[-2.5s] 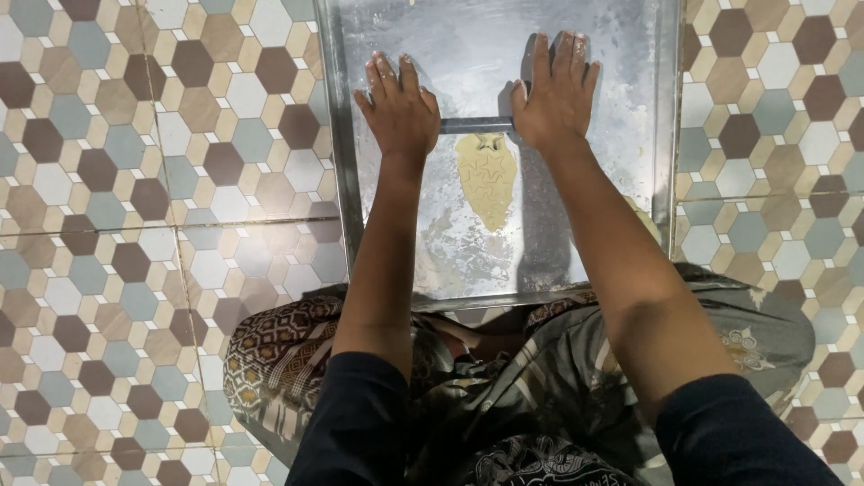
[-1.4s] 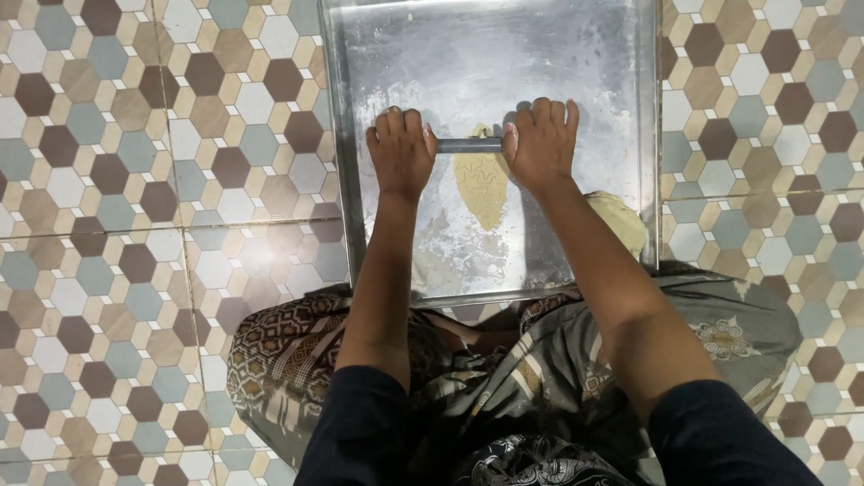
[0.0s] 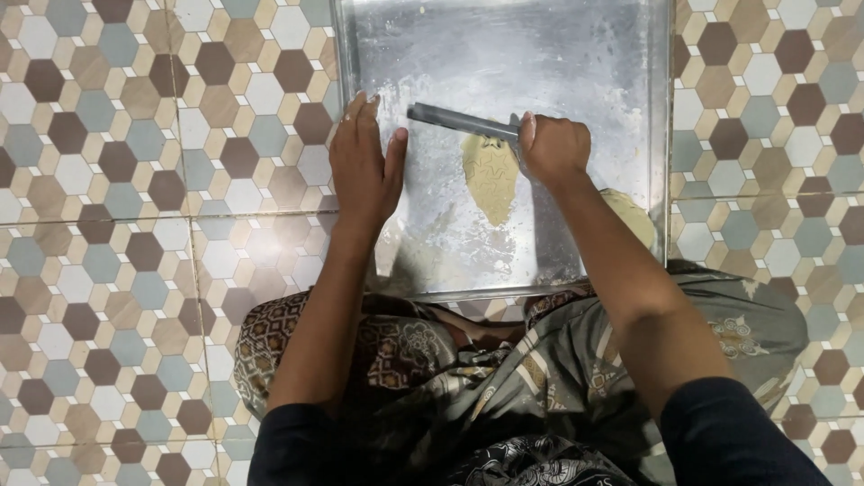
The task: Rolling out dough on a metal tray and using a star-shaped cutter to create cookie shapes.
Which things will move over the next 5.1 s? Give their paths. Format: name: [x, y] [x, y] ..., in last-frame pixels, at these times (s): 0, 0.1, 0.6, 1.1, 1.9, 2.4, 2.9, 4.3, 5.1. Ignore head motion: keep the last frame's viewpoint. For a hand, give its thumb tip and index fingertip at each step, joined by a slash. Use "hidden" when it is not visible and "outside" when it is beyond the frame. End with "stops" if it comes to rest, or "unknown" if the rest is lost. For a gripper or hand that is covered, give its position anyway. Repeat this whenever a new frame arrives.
dark gray rolling pin: [483, 127] [485, 126] [442, 226] [396, 175] [392, 151] [389, 161] [386, 163] [373, 182] [373, 182]
star-shaped metal cookie cutter: [493, 140] [493, 140] [493, 140] [493, 140] [493, 137] [509, 162] [496, 272] [486, 267] [486, 267]
left hand: [406, 131]/[376, 100] [403, 128]/[373, 96] [476, 248]/[480, 242] [398, 202]/[388, 195] [395, 184]/[381, 157] [394, 189]/[379, 164] [376, 186]/[373, 176] [488, 227]/[480, 215] [484, 223]/[482, 222]
right hand: [530, 116]/[538, 147] [532, 115]/[540, 147] [496, 262]/[478, 269] [522, 240]/[534, 216] [497, 148]/[506, 132] [519, 174]/[525, 161] [496, 288]/[499, 265] [531, 220]/[529, 202] [538, 216]/[533, 201]

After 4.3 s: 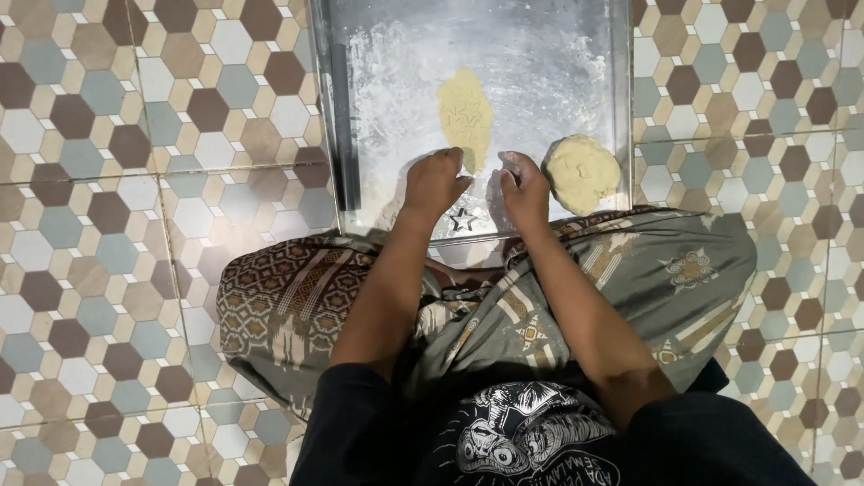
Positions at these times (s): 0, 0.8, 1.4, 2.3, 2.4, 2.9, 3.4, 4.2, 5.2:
right hand: [506, 171]/[503, 153] [512, 166]/[507, 152] [519, 176]/[515, 163] [522, 171]/[518, 157] [523, 171]/[519, 156] [524, 171]/[520, 155] [521, 171]/[517, 157] [523, 169]/[519, 155] [499, 180]/[499, 157]

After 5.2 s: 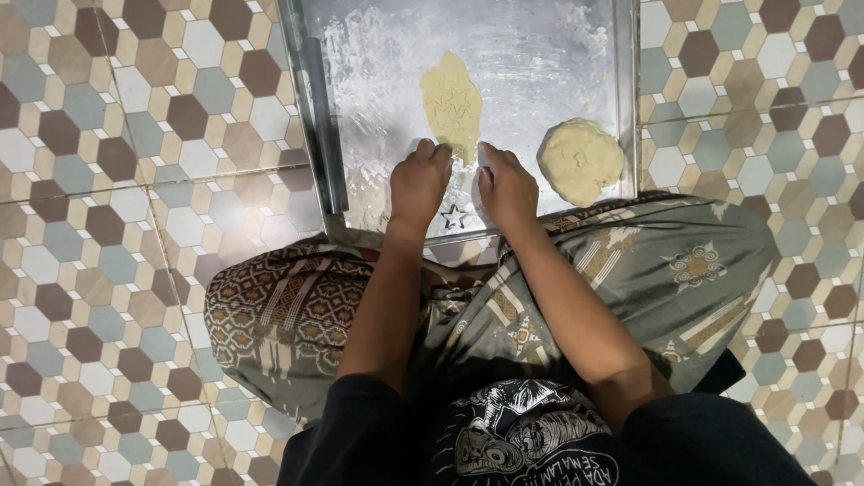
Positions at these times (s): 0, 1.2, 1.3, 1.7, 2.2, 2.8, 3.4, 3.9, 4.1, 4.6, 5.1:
left hand: [445, 161]/[445, 150] [422, 186]/[427, 174] [418, 197]/[422, 186] [407, 192]/[416, 184] [438, 187]/[442, 182] [462, 181]/[455, 169] [483, 164]/[466, 157] [477, 162]/[469, 159] [476, 161]/[468, 160] [477, 159]/[469, 157] [382, 186]/[393, 177]
right hand: [484, 170]/[484, 145] [480, 164]/[474, 151] [481, 162]/[475, 150] [479, 158]/[476, 155] [480, 156]/[477, 154] [482, 155]/[482, 153] [484, 152]/[486, 149] [505, 148]/[499, 147] [503, 154]/[495, 151] [493, 148]/[483, 154] [475, 156]/[484, 158]

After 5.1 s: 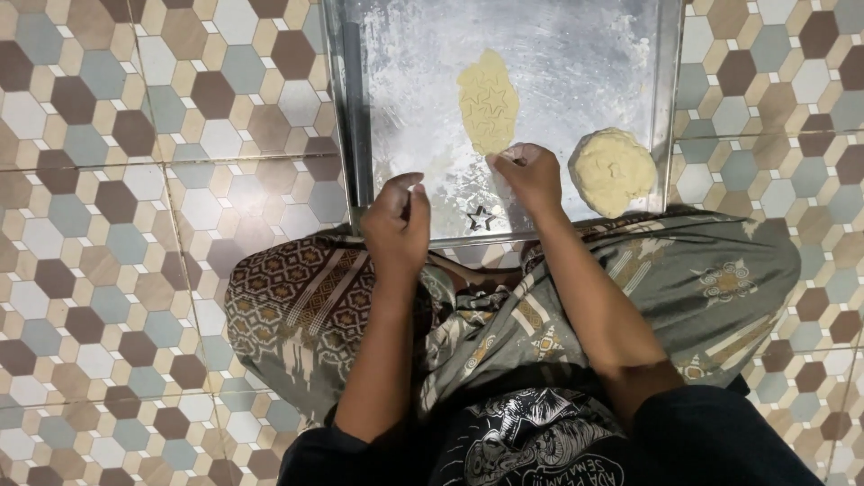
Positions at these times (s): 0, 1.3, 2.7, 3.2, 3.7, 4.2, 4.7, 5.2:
small star-shaped dough piece: [497, 153] [495, 153] [587, 77] outside outside [541, 6] [516, 131] [509, 127]
left hand: [412, 187]/[423, 178] [403, 180]/[415, 172] [470, 181]/[467, 164] [473, 172]/[467, 157] [475, 170]/[472, 158] [480, 130]/[475, 117] [517, 141]/[504, 130] [512, 130]/[502, 130]
right hand: [495, 159]/[502, 161] [487, 162]/[499, 158] [571, 84]/[586, 76] outside outside outside [551, 115]/[522, 128] [547, 108]/[516, 113]

